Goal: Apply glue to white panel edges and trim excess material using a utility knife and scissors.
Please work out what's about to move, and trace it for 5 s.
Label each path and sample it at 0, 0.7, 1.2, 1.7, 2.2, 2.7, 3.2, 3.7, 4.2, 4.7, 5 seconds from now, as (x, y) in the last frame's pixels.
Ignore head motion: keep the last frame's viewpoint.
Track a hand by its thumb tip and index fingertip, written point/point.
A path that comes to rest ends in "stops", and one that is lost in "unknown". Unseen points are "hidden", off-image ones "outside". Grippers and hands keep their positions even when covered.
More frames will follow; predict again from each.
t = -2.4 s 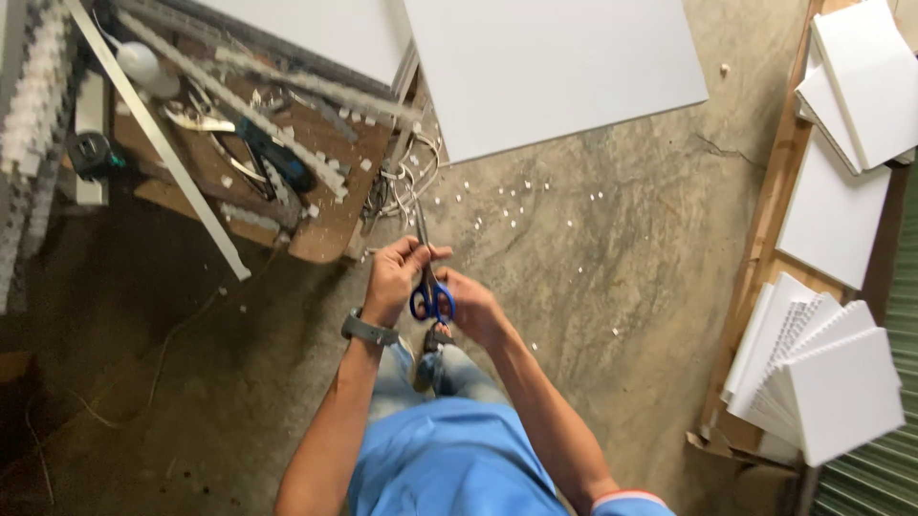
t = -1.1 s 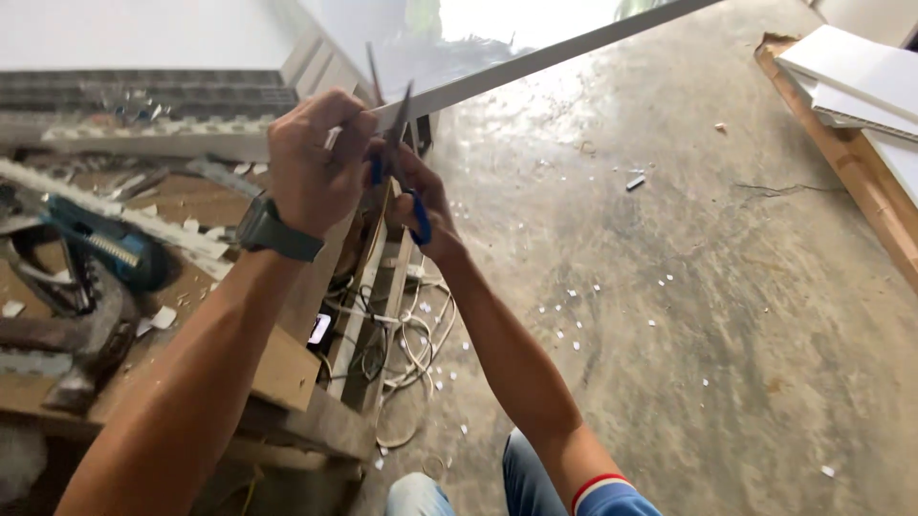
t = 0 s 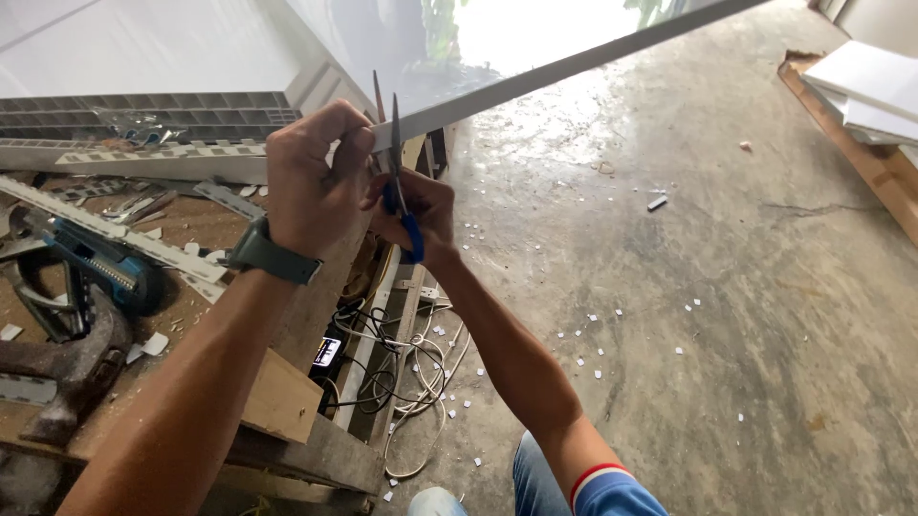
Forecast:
blue-handled scissors: (396, 179) (406, 173) (409, 178) (416, 179) (417, 184) (397, 206) (482, 297) outside outside outside outside
blue and black utility knife: (97, 264) (97, 264) (97, 264) (97, 264) (97, 264) (97, 264) (97, 264) (97, 264) (97, 264) (97, 264) outside
left hand: (366, 122)/(368, 145) (368, 126)/(372, 147) (371, 131)/(373, 153) (378, 134)/(381, 155) (377, 134)/(379, 153) (346, 119)/(338, 156) (366, 116)/(356, 105) (403, 97)/(364, 57) outside outside outside
right hand: (375, 218)/(372, 186) (379, 218)/(374, 168) (393, 220)/(386, 193) (392, 216)/(388, 194) (393, 230)/(387, 197) (371, 226)/(377, 211) (457, 291)/(477, 271) outside outside outside outside

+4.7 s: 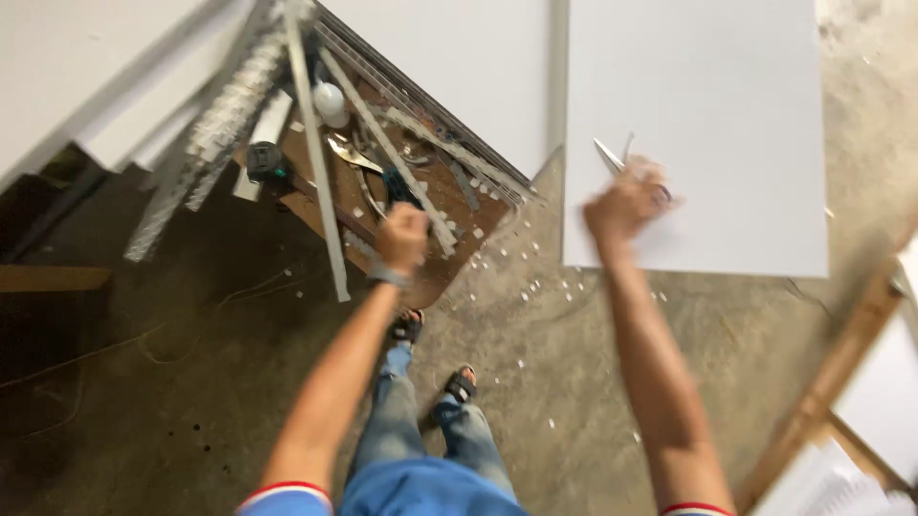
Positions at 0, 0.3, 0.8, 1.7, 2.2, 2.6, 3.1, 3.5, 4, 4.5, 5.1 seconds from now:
blue-handled scissors: (628, 169) (546, 150) stops
blue and black utility knife: (397, 192) (345, 191) (356, 178) (494, 289) (490, 262) (504, 272) (500, 315) (488, 287) stops
left hand: (421, 210)/(422, 216) (307, 295)/(313, 325) (255, 265)/(261, 262) (505, 240)/(517, 208) (502, 238)/(515, 209) (511, 239)/(517, 212) (516, 217)/(509, 204) (506, 208)/(513, 168) (508, 206)/(483, 129) (507, 191)/(488, 172) (505, 189)/(489, 174)
right hand: (594, 203)/(628, 166) (352, 216)/(370, 189) (359, 192)/(371, 187) (515, 276)/(498, 278) (516, 239)/(507, 233) (515, 252)/(507, 255) (495, 321)/(505, 318) (480, 291)/(493, 279) (479, 292)/(493, 290) (483, 294)/(496, 293) (480, 289)/(490, 283)

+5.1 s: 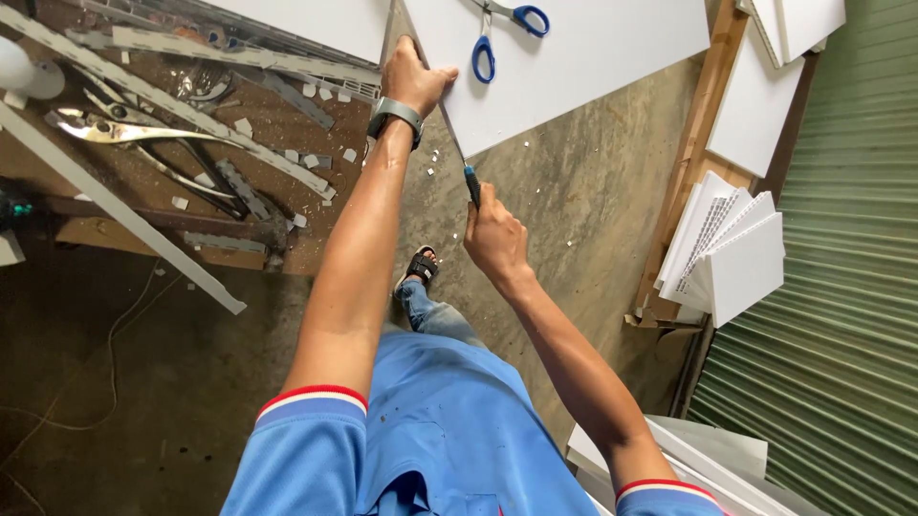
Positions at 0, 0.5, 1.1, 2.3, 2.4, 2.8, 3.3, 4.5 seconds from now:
blue and black utility knife: (473, 186) (469, 189) (476, 188) (495, 142) (496, 143) (497, 138) (499, 136) (494, 146)
left hand: (455, 71)/(427, 55) (451, 73)/(427, 54) (454, 71)/(429, 56) (459, 111)/(446, 146) (461, 112)/(447, 147) (473, 114)/(433, 149) (458, 143)/(452, 76) (456, 129)/(445, 80)
right hand: (472, 203)/(480, 192) (467, 204)/(474, 189) (473, 206)/(480, 190) (470, 125)/(482, 133) (473, 127)/(484, 133) (471, 128)/(482, 132) (471, 126)/(483, 132) (478, 122)/(476, 128)

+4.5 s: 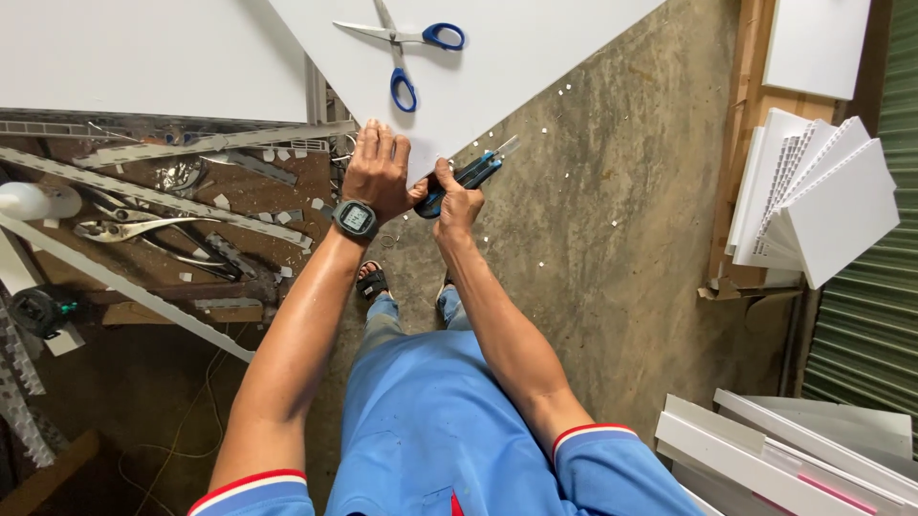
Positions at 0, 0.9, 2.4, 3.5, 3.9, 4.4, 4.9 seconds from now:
blue and black utility knife: (465, 179) (481, 205) (500, 276) (451, 318) (458, 342) (436, 252) (433, 238)
left hand: (419, 177)/(395, 136) (434, 168)/(400, 142) (403, 153)/(400, 125) (411, 160)/(409, 154) (403, 146)/(405, 142) (399, 148)/(386, 143) (400, 154)/(388, 145)
right hand: (442, 162)/(444, 166) (482, 184)/(471, 191) (509, 258)/(491, 264) (470, 303)/(444, 302) (480, 325)/(451, 321) (438, 268)/(438, 255) (436, 250)/(441, 244)

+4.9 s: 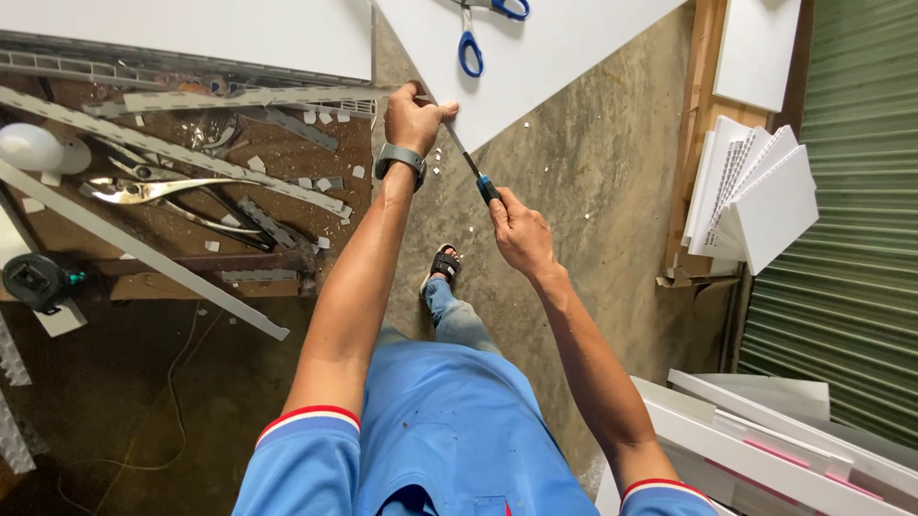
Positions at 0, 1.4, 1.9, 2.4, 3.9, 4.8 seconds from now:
blue and black utility knife: (488, 191) (485, 189) (482, 201) (484, 192) (480, 183) (478, 173)
left hand: (455, 106)/(440, 97) (452, 106)/(436, 100) (452, 105)/(436, 102) (450, 95)/(415, 80) (475, 123)/(473, 53) (471, 121)/(471, 48)
right hand: (493, 201)/(492, 198) (490, 197)/(500, 204) (482, 212)/(488, 205) (481, 207)/(489, 195) (479, 197)/(488, 185) (478, 185)/(489, 181)

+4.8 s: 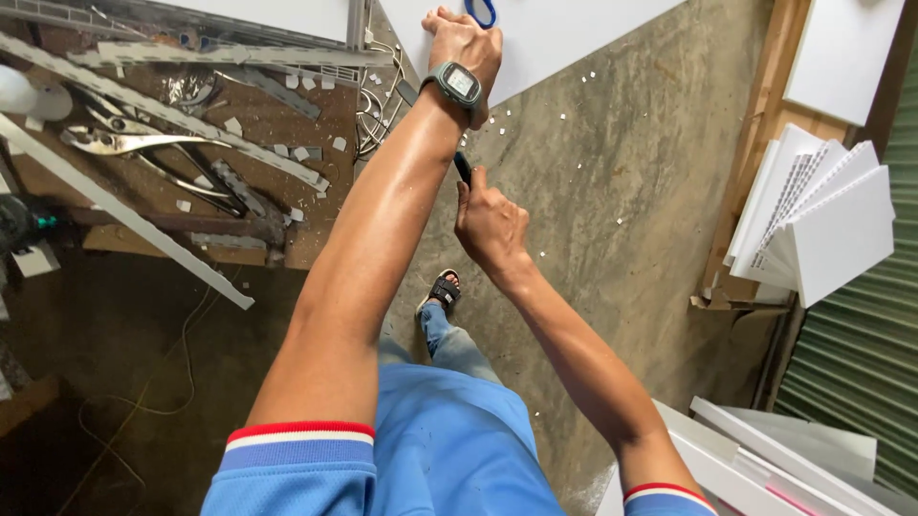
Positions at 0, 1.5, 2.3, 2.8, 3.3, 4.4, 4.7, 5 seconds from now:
blue and black utility knife: (463, 169) (462, 151) (457, 143) (456, 151) (453, 150) (554, 339) (579, 364) (597, 330)
left hand: (464, 110)/(466, 27) (452, 114)/(448, 41) (409, 155)/(406, 114) unknown
right hand: (461, 183)/(475, 179) (462, 167)/(471, 160) (461, 168)/(471, 161) (454, 166)/(470, 161) (452, 163)/(468, 159) (552, 331)/(555, 338) (579, 351)/(577, 361) (597, 317)/(593, 328)

